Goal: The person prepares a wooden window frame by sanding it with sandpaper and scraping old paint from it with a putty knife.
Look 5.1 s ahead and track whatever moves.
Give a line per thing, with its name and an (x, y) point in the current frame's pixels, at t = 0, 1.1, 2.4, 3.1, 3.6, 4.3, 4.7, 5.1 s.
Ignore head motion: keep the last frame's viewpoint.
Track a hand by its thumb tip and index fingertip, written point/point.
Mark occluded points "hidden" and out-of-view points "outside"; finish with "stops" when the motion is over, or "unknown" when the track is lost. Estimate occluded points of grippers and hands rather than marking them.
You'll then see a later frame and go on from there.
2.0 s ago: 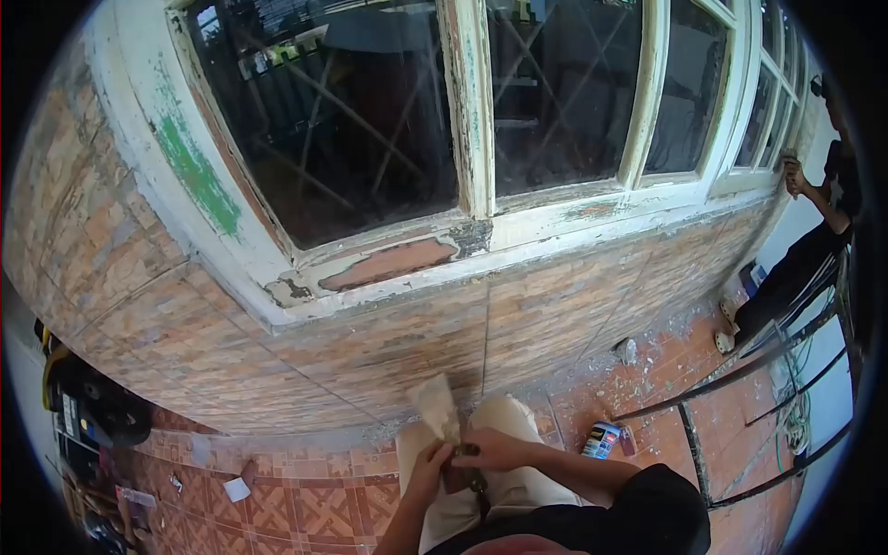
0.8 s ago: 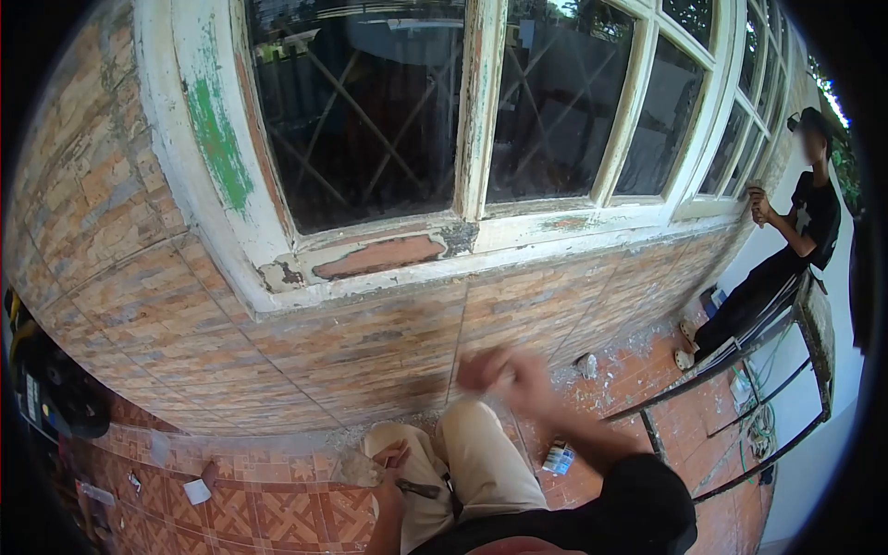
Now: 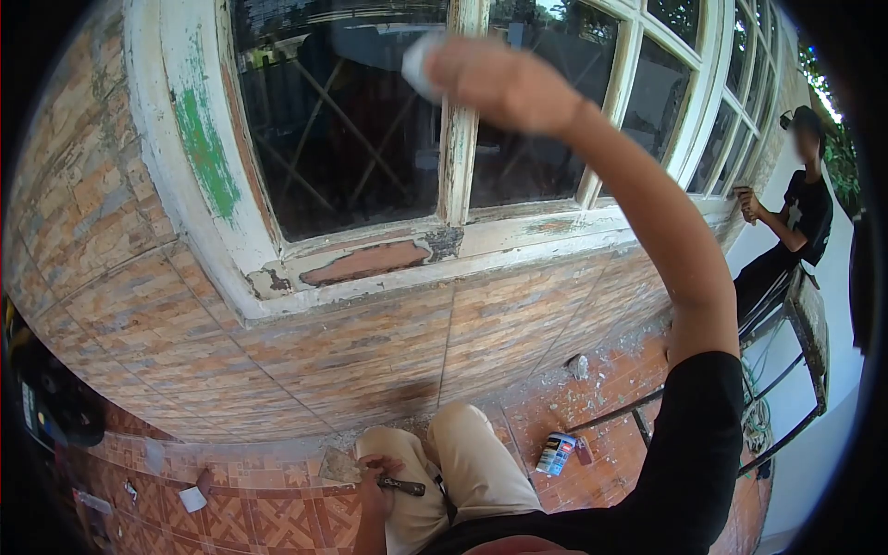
folded sandpaper sheet: (430, 67) (456, 45) (459, 53) (421, 38) (441, 40) (445, 84) (426, 130) (448, 68)
right hand: (459, 100)/(446, 94) (477, 79)/(454, 71) (478, 105)/(450, 92) (453, 86)/(433, 86) (466, 75)/(452, 63) (472, 117)/(451, 115) (464, 139)/(435, 134) (455, 159)/(433, 159)

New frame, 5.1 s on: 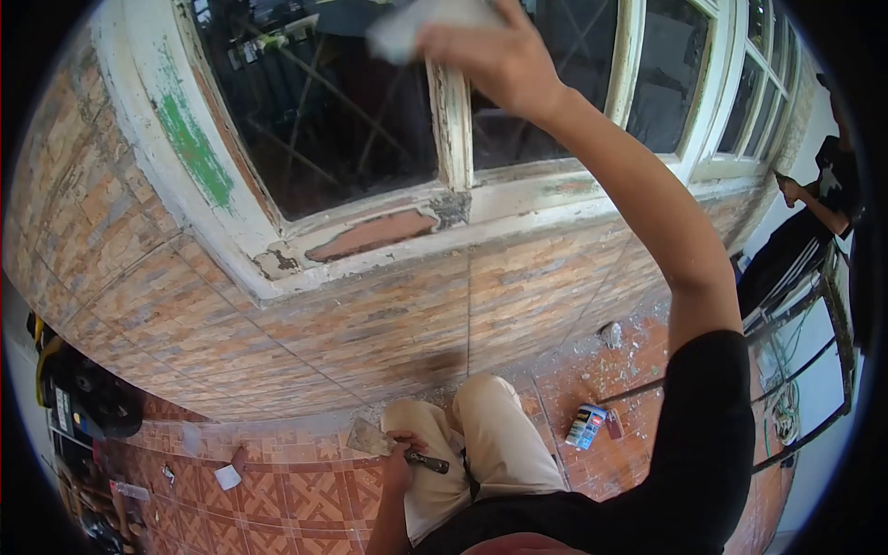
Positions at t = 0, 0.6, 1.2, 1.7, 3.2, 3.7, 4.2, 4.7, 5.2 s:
folded sandpaper sheet: (423, 25) (426, 136) (417, 108) (422, 156) (413, 102) (415, 148) (407, 118) (407, 50) (382, 15)
right hand: (446, 120)/(420, 121) (455, 147)/(429, 156) (447, 132)/(428, 128) (446, 164)/(430, 157) (450, 123)/(434, 114) (442, 139)/(422, 140) (440, 149)/(415, 142) (437, 106)/(419, 95) (425, 71)/(407, 64)

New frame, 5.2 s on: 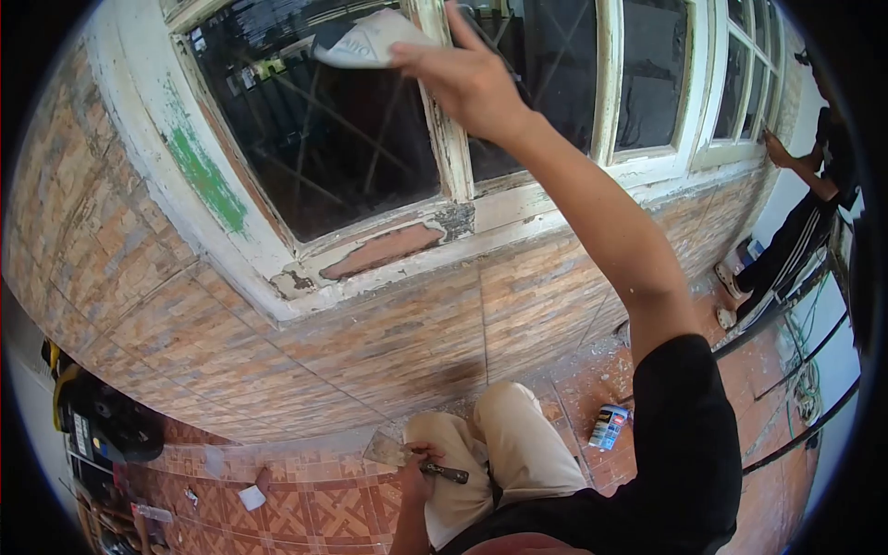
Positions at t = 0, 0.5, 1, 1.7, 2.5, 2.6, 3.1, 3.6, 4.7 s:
folded sandpaper sheet: (372, 42) (422, 37) (425, 104) (410, 81) (429, 12) (405, 64) (366, 46) (403, 42) (377, 4)
right hand: (418, 91)/(400, 87) (452, 59)/(432, 25) (446, 118)/(405, 111) (431, 76)/(389, 67) (428, 45)/(387, 34) (421, 45)/(380, 37) (419, 60)/(388, 47) (447, 98)/(405, 97) (426, 57)/(377, 47)

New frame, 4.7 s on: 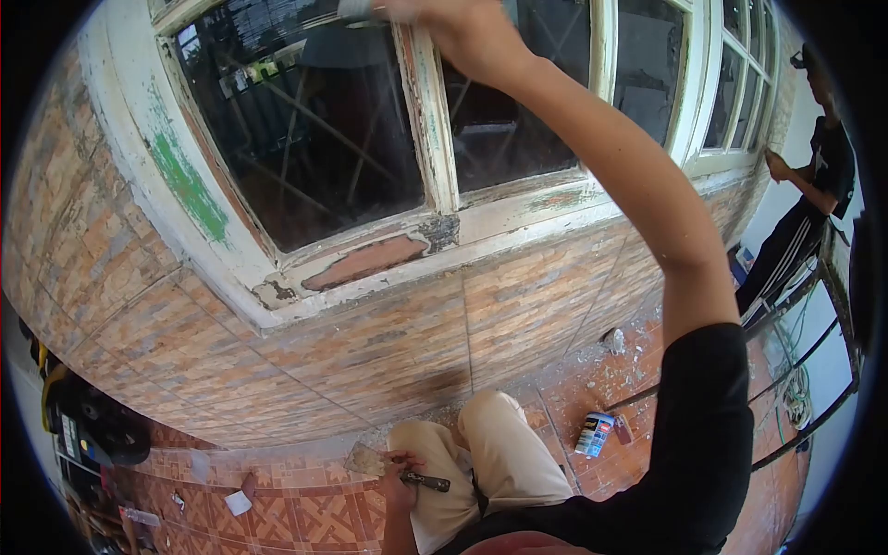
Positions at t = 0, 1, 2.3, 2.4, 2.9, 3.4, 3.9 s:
folded sandpaper sheet: (364, 8) (360, 9) (355, 28) (349, 3) (376, 62) outside hidden
right hand: (412, 64)/(362, 53) (404, 26)/(363, 22) (411, 51)/(377, 38) (417, 24)/(385, 0) (429, 36)/(383, 19) (440, 17)/(387, 2) (372, 35)/outside

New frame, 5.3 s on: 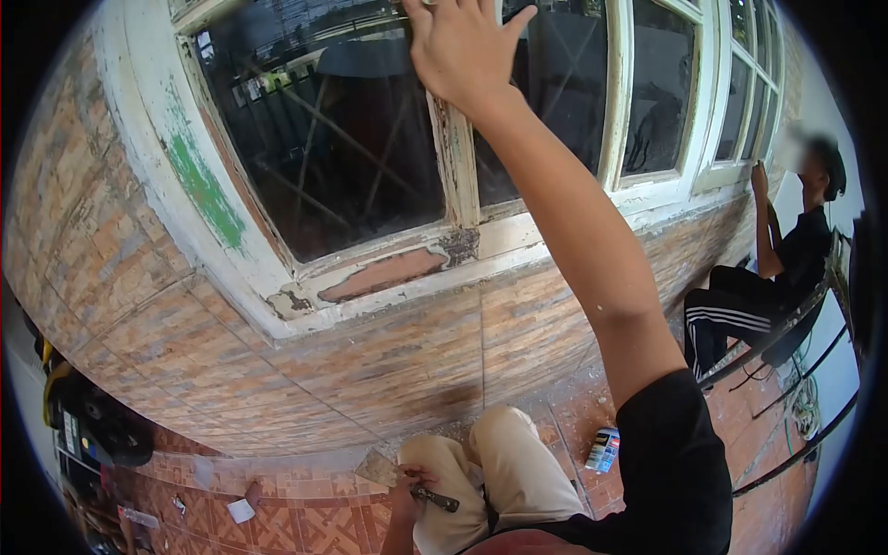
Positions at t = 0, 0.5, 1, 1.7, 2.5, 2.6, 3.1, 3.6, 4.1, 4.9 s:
folded sandpaper sheet: (437, 4) (440, 21) (448, 78) (433, 54) (438, 91) (439, 96) hidden hidden hidden (409, 43)
right hand: (417, 8)/outside (401, 42)/outside (415, 107)/(425, 45) (397, 78)/(411, 19) (398, 53)/outside (409, 128)/(409, 76) (426, 69)/(429, 12) (394, 27)/outside (448, 41)/(432, 3) (426, 91)/(388, 66)

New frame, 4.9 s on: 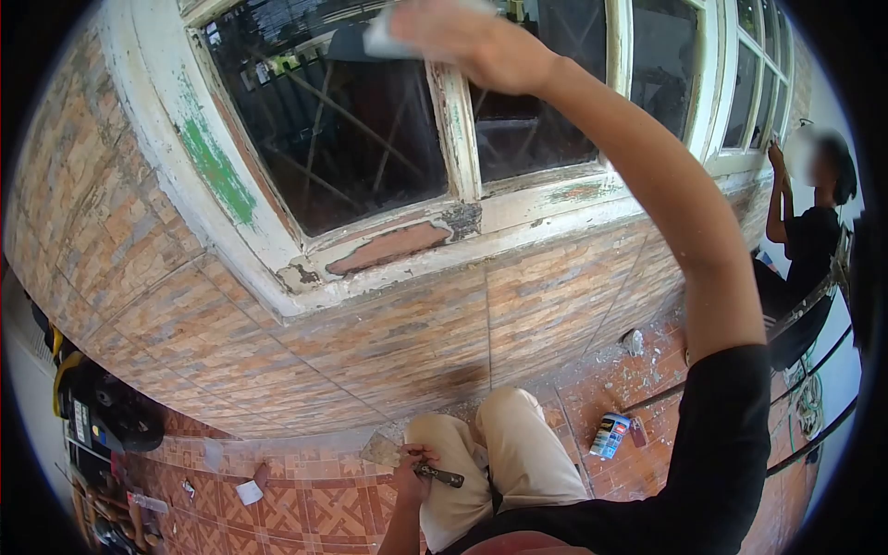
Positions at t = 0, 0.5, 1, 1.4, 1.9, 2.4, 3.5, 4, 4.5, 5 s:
folded sandpaper sheet: (409, 28) (403, 85) (427, 150) (432, 168) (435, 135) (443, 177) (448, 131) (431, 168) (432, 167) (435, 106)
right hand: (427, 73)/(390, 50) (433, 121)/(399, 106) (457, 173)/(427, 168) (460, 174)/(433, 159) (457, 177)/(428, 174) (462, 170)/(438, 162) (468, 170)/(433, 166) (466, 158)/(426, 157) (468, 155)/(425, 165) (469, 152)/(426, 149)

